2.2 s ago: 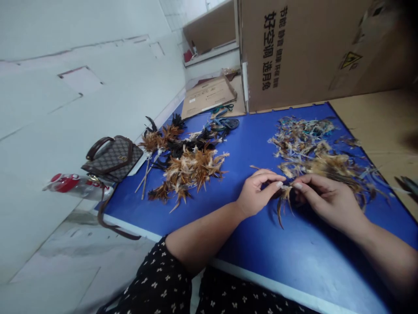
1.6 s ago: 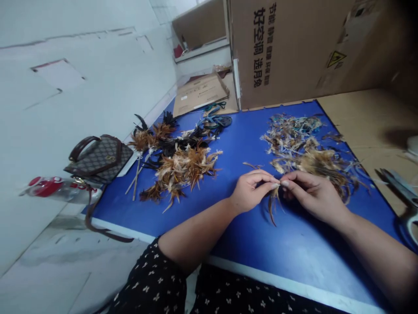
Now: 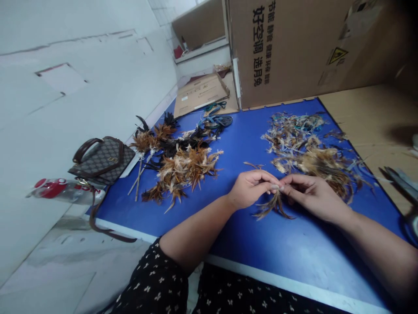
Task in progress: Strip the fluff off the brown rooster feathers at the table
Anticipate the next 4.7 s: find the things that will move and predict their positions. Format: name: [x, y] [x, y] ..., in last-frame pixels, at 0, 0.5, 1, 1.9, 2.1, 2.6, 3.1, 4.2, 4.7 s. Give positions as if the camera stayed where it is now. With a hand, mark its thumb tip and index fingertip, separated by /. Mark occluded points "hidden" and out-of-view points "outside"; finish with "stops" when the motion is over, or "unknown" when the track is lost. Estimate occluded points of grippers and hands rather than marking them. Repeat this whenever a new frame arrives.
small brown feather bunch: [276, 200] [277, 205] [283, 215] [281, 202] [281, 202] [278, 203] [279, 188] [275, 184] [281, 187]
left hand: [282, 187]/[279, 188] [287, 196]/[273, 181] [297, 206]/[282, 200] [287, 191]/[277, 186] [287, 191]/[277, 186] [287, 196]/[275, 189] [278, 186]/[278, 190] [271, 178]/[266, 182] [275, 183]/[272, 188]
right hand: [277, 189]/[276, 192] [293, 182]/[294, 187] [282, 187]/[284, 194] [285, 190]/[281, 186] [284, 188]/[286, 194] [282, 186]/[279, 187] [279, 184]/[279, 181] [287, 181]/[288, 182] [285, 183]/[283, 179]

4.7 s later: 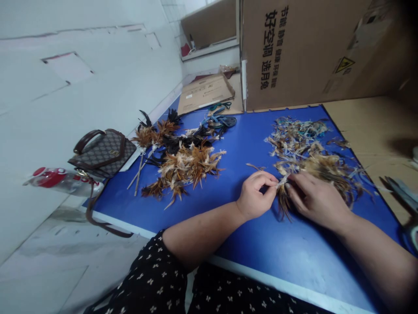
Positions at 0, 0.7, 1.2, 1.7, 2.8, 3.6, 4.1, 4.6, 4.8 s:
small brown feather bunch: [283, 190] [280, 197] [277, 197] [273, 198] [280, 194] [281, 191] stops
left hand: [278, 186]/[275, 191] [286, 183]/[274, 185] [286, 186]/[273, 186] [281, 189]/[279, 187] [283, 187]/[272, 186] [281, 188]/[279, 193] [280, 190]/[281, 194] [272, 184]/[271, 191] [274, 186]/[274, 190]
right hand: [287, 187]/[285, 182] [281, 189]/[289, 193] [282, 189]/[289, 195] [285, 192]/[282, 191] [290, 197]/[285, 198] [282, 184]/[283, 192] [284, 187]/[281, 188] [292, 184]/[293, 181] [293, 179]/[294, 180]

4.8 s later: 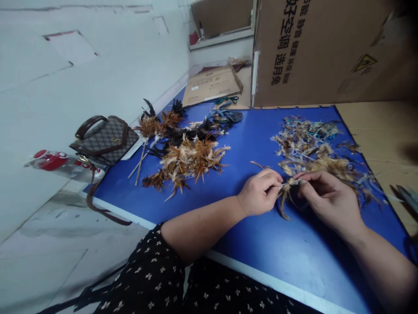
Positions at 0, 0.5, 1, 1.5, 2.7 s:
small brown feather bunch: [286, 188] [285, 187] [277, 185] [284, 185] [284, 195]
left hand: [279, 186]/[279, 191] [282, 185]/[276, 187] [279, 175]/[271, 178] [272, 170]/[268, 167] [291, 194]/[282, 191]
right hand: [300, 180]/[301, 181] [300, 179]/[300, 182] [301, 184]/[296, 181] [295, 184]/[297, 190] [285, 194]/[283, 187]

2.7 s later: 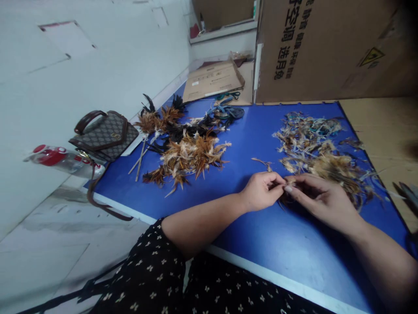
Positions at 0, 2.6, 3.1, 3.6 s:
small brown feather bunch: [285, 191] [271, 170] [275, 170] [271, 173]
left hand: [292, 190]/[284, 187] [285, 156]/[273, 165] [287, 158]/[276, 167] [285, 159]/[272, 169]

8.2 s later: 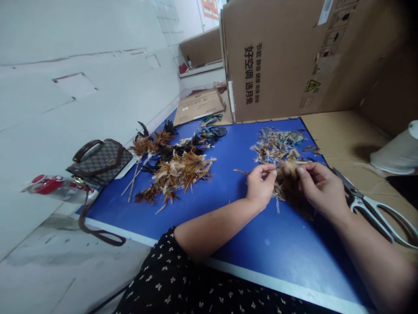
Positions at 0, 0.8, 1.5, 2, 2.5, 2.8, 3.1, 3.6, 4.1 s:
fluffy tan feather bunch: [291, 167] [320, 160] [291, 171] [285, 168] [292, 163] [288, 171] stops
left hand: [277, 170]/[274, 167] [276, 179]/[280, 174] [291, 167]/[286, 167] [280, 160]/[276, 160] [276, 156]/[271, 158] [291, 169]/[286, 167] [279, 164]/[274, 161] [291, 170]/[285, 173] [293, 170]/[287, 173]
right hand: [298, 169]/[298, 173] [322, 159]/[326, 164] [295, 173]/[293, 174] [288, 177]/[289, 180] [309, 165]/[307, 165] [282, 179]/[284, 187] [290, 173]/[294, 184] [285, 179]/[287, 187] [291, 172]/[291, 181]

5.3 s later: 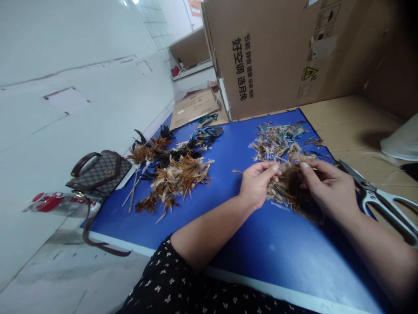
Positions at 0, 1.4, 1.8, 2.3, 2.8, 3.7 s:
fluffy tan feather bunch: [293, 160] [286, 170] [255, 155] [290, 179] [281, 188] [267, 187]
left hand: [283, 166]/[277, 166] [288, 168]/[283, 170] [258, 142]/[253, 151] [299, 174]/[289, 179] [293, 185]/[284, 188] [276, 185]/[270, 190]
right hand: [299, 164]/[297, 167] [282, 178]/[286, 190] [293, 167]/[295, 178] [293, 174]/[285, 169] [290, 183]/[283, 183] [317, 158]/[315, 158]

